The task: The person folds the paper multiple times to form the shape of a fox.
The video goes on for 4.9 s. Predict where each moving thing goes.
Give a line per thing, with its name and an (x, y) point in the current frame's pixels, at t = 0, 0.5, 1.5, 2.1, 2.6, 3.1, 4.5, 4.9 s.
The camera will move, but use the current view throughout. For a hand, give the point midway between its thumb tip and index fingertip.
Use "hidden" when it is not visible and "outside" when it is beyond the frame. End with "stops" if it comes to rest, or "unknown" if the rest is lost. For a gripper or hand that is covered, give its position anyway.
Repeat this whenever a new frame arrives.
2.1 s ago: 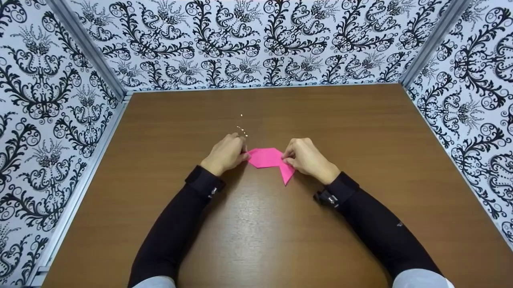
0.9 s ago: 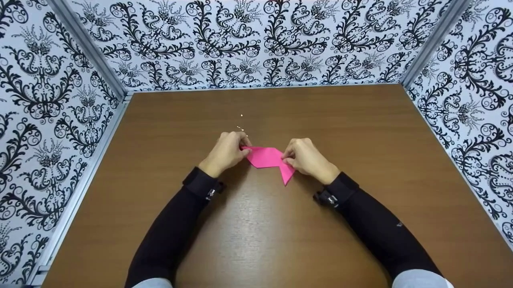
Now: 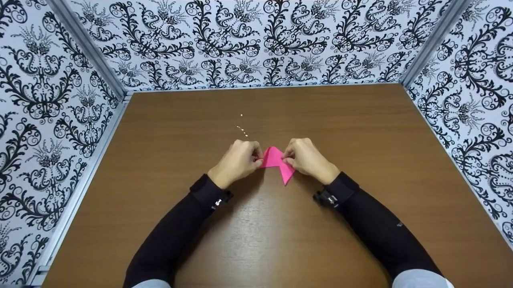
left hand: (262, 162) (269, 168) (276, 179) (277, 180) (277, 180) (277, 180) (273, 161) (270, 162)

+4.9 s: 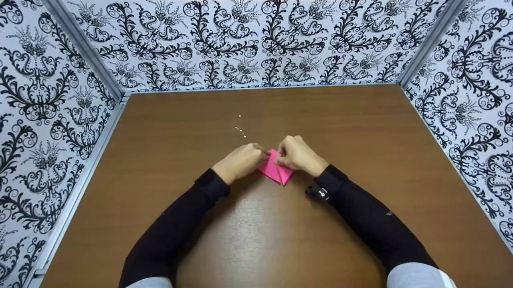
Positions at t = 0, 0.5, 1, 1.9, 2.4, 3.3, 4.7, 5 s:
left hand: (269, 163) (265, 166) (261, 170) (256, 176) (254, 178) (269, 182) (279, 192) (279, 191)
right hand: (278, 164) (277, 164) (278, 164) (278, 164) (277, 164) (278, 164) (278, 164) (278, 153)

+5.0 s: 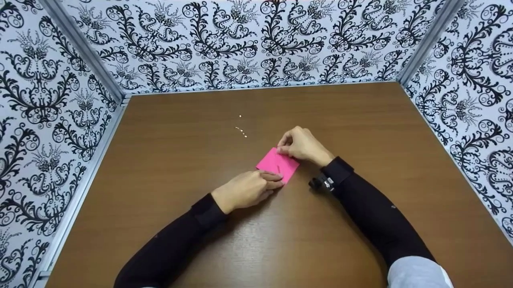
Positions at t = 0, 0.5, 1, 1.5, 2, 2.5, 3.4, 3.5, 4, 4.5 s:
pink origami paper: (278, 165) (278, 165) (278, 165) (280, 153) (280, 138) (275, 128) (270, 137) (269, 139) (268, 150) (269, 152)
left hand: (280, 191) (280, 192) (280, 192) (277, 183) (266, 166) (258, 159) (250, 153) stops
right hand: (279, 152) (274, 152) (276, 151) (280, 137) (283, 123) (281, 117) (278, 144) (278, 149) (277, 166) (275, 169)

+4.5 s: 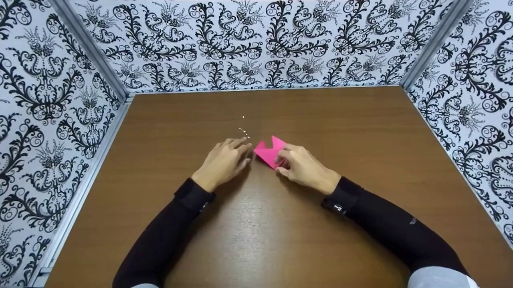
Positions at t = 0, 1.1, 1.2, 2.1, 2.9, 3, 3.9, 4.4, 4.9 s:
left hand: (252, 153) (270, 170) (269, 171) (269, 175) stops
right hand: (278, 170) (286, 151) (285, 151) (277, 162) (280, 164) (281, 161) (291, 148) (288, 147) (280, 161)

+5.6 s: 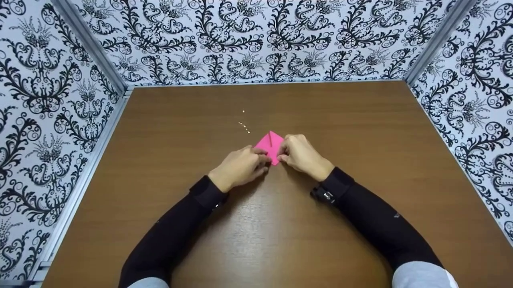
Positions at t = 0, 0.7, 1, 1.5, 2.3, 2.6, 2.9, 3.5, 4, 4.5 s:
left hand: (270, 169) (272, 161) (273, 163) (272, 163) (251, 150) (250, 150) (249, 149) (245, 143) (241, 142) (236, 140)

